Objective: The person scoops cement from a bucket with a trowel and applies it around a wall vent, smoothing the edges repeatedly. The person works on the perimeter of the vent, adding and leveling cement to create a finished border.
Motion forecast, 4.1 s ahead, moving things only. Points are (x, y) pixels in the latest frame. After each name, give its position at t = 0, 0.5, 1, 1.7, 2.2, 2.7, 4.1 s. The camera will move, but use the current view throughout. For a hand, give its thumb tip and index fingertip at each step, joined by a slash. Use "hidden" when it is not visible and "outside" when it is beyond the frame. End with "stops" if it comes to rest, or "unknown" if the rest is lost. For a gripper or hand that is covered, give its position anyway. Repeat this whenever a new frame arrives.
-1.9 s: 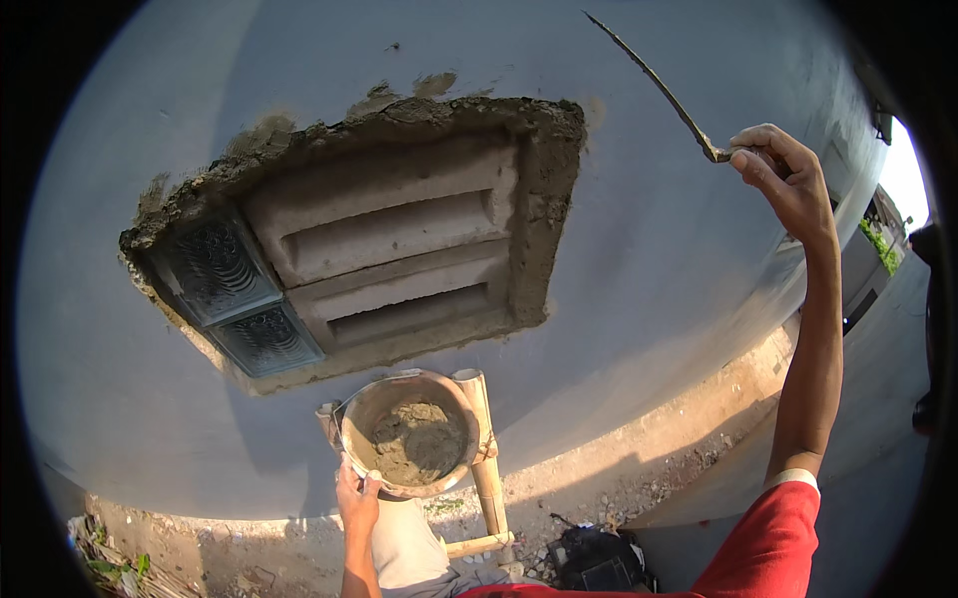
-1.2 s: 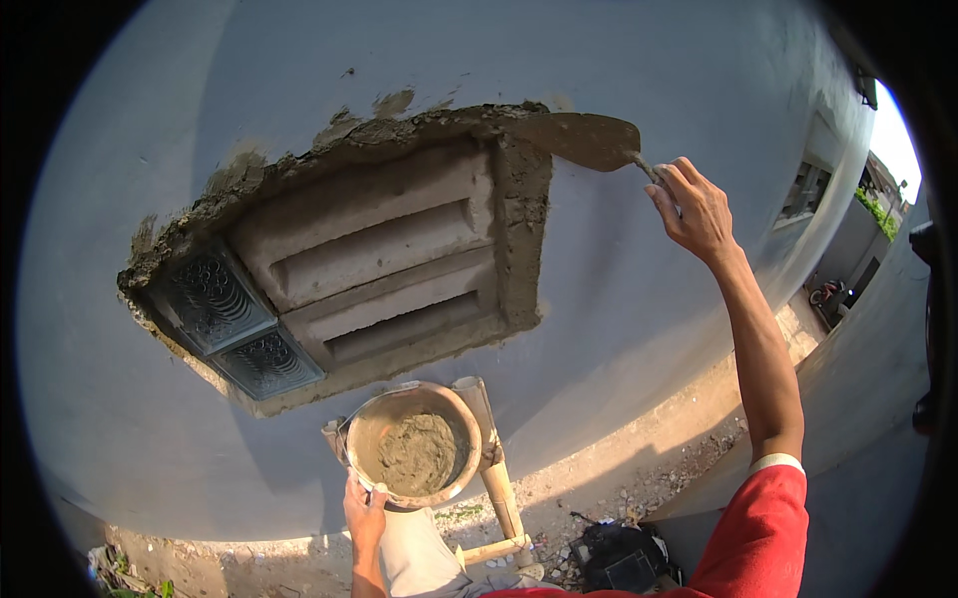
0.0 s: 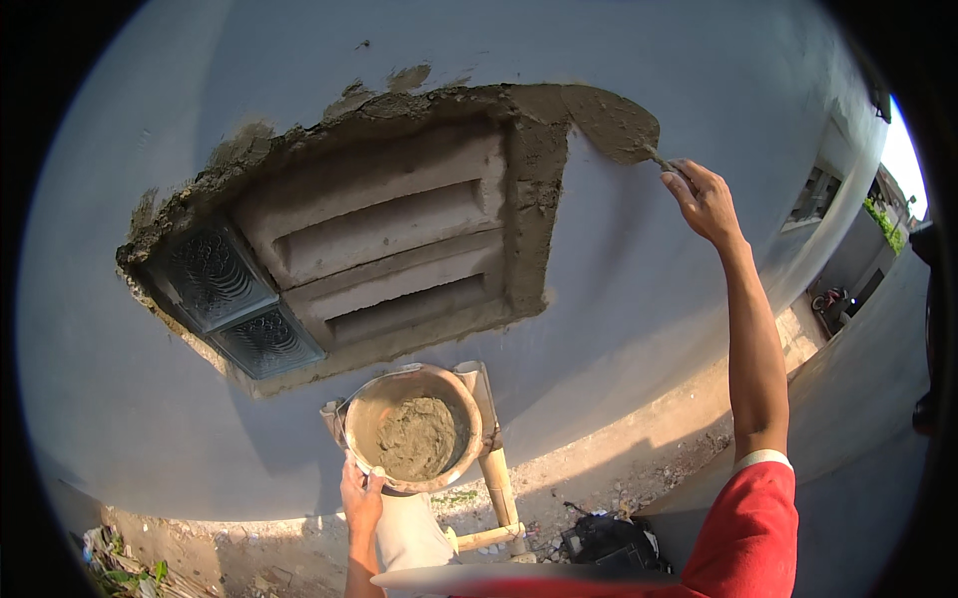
steel trowel with wooden handle: (620, 129) (578, 228) (525, 223) (455, 248) (454, 188) (425, 161) (495, 223)
right hand: (666, 176)/(672, 172) (595, 296)/(593, 301) (503, 283)/(522, 278) (477, 296)/(445, 307) (461, 236)/(427, 253) (423, 200)/(382, 215) (524, 289)/(534, 293)

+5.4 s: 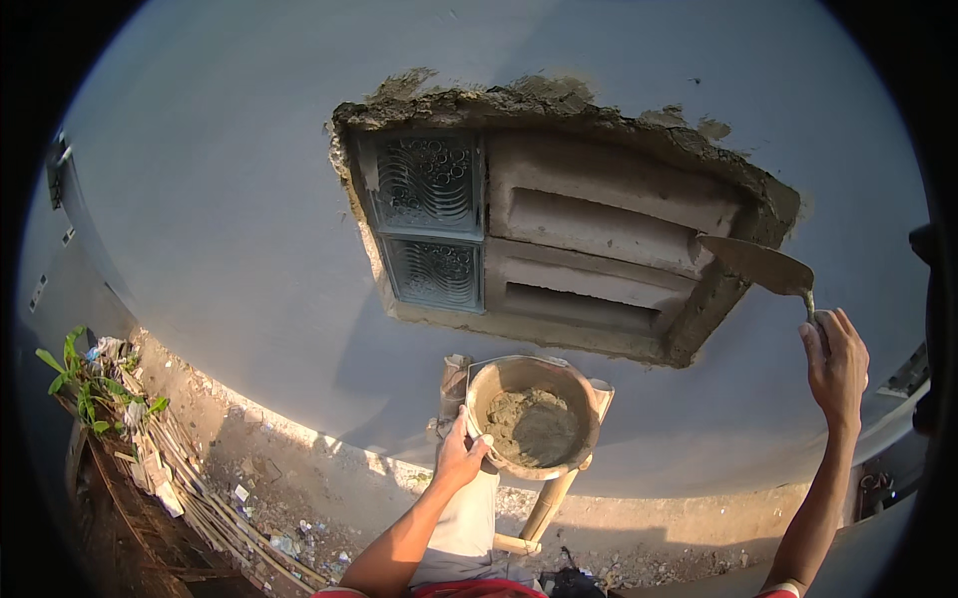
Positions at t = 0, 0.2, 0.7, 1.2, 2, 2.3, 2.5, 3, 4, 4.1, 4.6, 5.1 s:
steel trowel with wooden handle: (772, 271) (626, 386) (570, 239) (572, 401) (563, 429) (573, 400) (566, 373) (515, 271) (526, 112) (497, 130) (541, 101) (466, 176)
right hand: (811, 326)/(819, 326) (668, 412)/(683, 406) (598, 305)/(631, 300) (617, 404)/(623, 402) (614, 422)/(619, 417) (616, 411)/(623, 402) (620, 395)/(631, 384) (594, 293)/(606, 267) (594, 142)/(615, 152) (560, 147)/(577, 154) (603, 115)/(622, 125) (551, 176)/(560, 151)

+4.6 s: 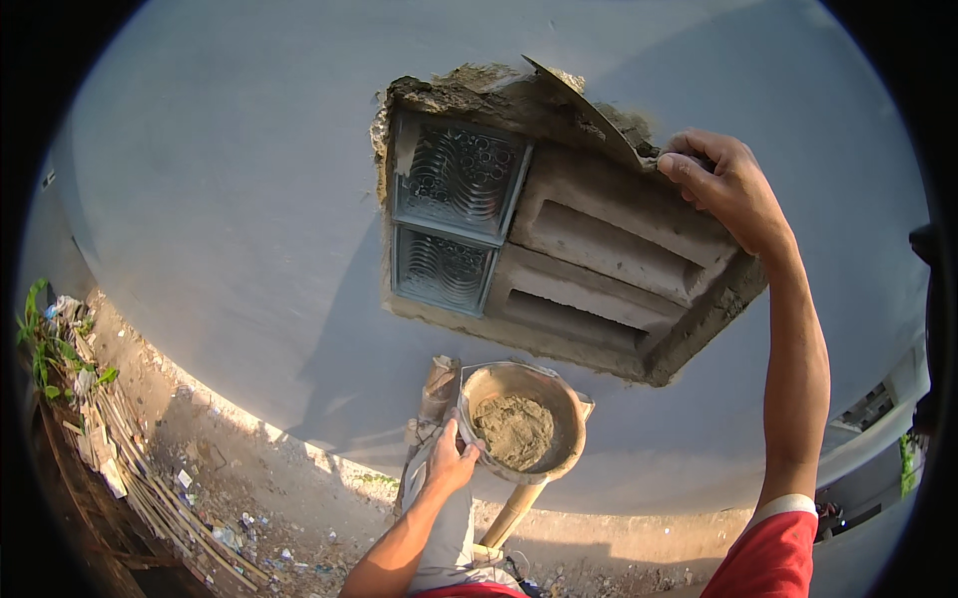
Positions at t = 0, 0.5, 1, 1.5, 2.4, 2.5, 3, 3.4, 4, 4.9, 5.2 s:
steel trowel with wooden handle: (606, 132) (540, 185) (464, 105) (447, 130) (549, 409) (540, 432) (559, 419) (543, 440) (562, 404) (431, 375) (474, 90)
right hand: (662, 159)/(669, 169) (626, 205)/(633, 184) (517, 121)/(531, 133) (508, 139)/(521, 145) (583, 428)/(584, 441) (571, 452)/(579, 459) (602, 425)/(600, 423) (587, 436)/(587, 434) (611, 421)/(623, 418) (533, 347)/(520, 310) (539, 114)/(552, 123)

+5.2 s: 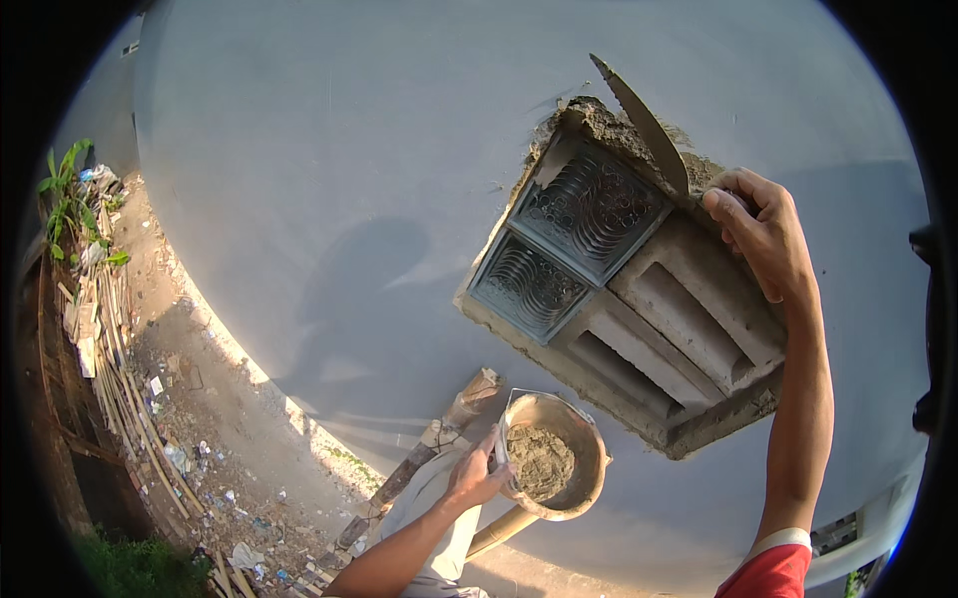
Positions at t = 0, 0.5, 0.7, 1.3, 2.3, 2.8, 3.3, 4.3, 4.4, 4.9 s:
steel trowel with wooden handle: (659, 144) (597, 169) (603, 161) (637, 189) (629, 236) (614, 207) (621, 194) (629, 204) (625, 198) (651, 198)
left hand: (512, 468)/(491, 426) (509, 467)/(490, 426) (507, 466)/(489, 425) (508, 467)/(489, 427) (509, 469)/(490, 425) (481, 429)/(470, 416) (482, 438)/(473, 429) stops
right hand: (708, 193)/(709, 204) (652, 196)/(664, 205) (655, 188)/(668, 198) (702, 232)/(715, 224) (658, 310)/(660, 318) (607, 285)/(629, 277) (609, 269)/(632, 263) (631, 282)/(650, 274) (622, 274)/(644, 266) (648, 273)/(669, 274)

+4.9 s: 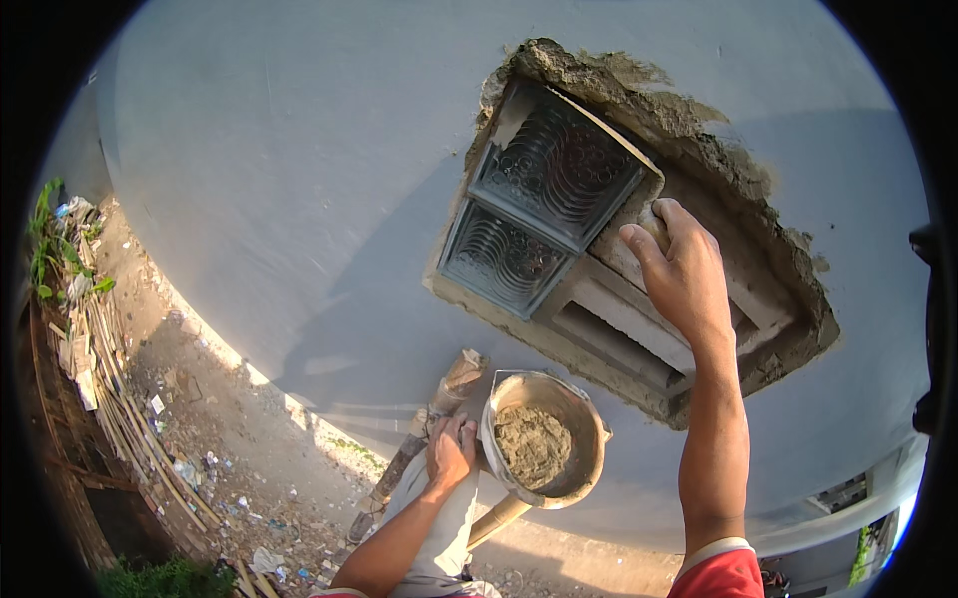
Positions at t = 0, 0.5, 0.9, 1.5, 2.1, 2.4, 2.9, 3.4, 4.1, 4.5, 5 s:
steel trowel with wooden handle: (629, 148) (615, 146) (620, 129) (603, 134) (650, 150) (685, 276) (594, 443) (578, 439) (565, 468) (586, 435) (578, 446)
right hand: (633, 234)/(657, 234) (616, 237)/(621, 264) (645, 200)/(620, 210) (622, 215)/(603, 225) (655, 226)/(629, 230) (676, 367)/(664, 356) (629, 470)/(638, 467) (596, 455)/(600, 457) (612, 466)/(614, 462) (626, 453)/(631, 447) (611, 450)/(613, 452)

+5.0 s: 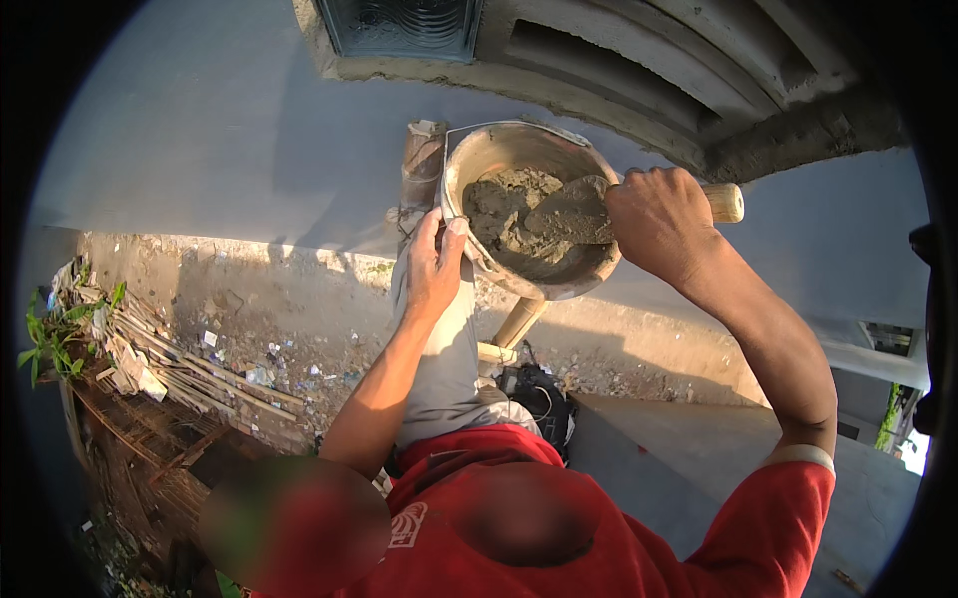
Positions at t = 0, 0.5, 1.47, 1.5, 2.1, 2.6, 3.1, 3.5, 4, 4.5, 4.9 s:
steel trowel with wooden handle: (584, 212) (558, 236) (598, 112) (600, 90) outside hidden hidden hidden outside outside outside
left hand: (458, 223)/(452, 214) (461, 221)/(455, 208) (469, 225)/(466, 222) (470, 225)/(466, 219) (476, 222)/(472, 211) stops
right hand: (631, 215)/(634, 218) (610, 222)/(613, 219) (707, 174)/(725, 155) (720, 153)/(739, 134) unknown

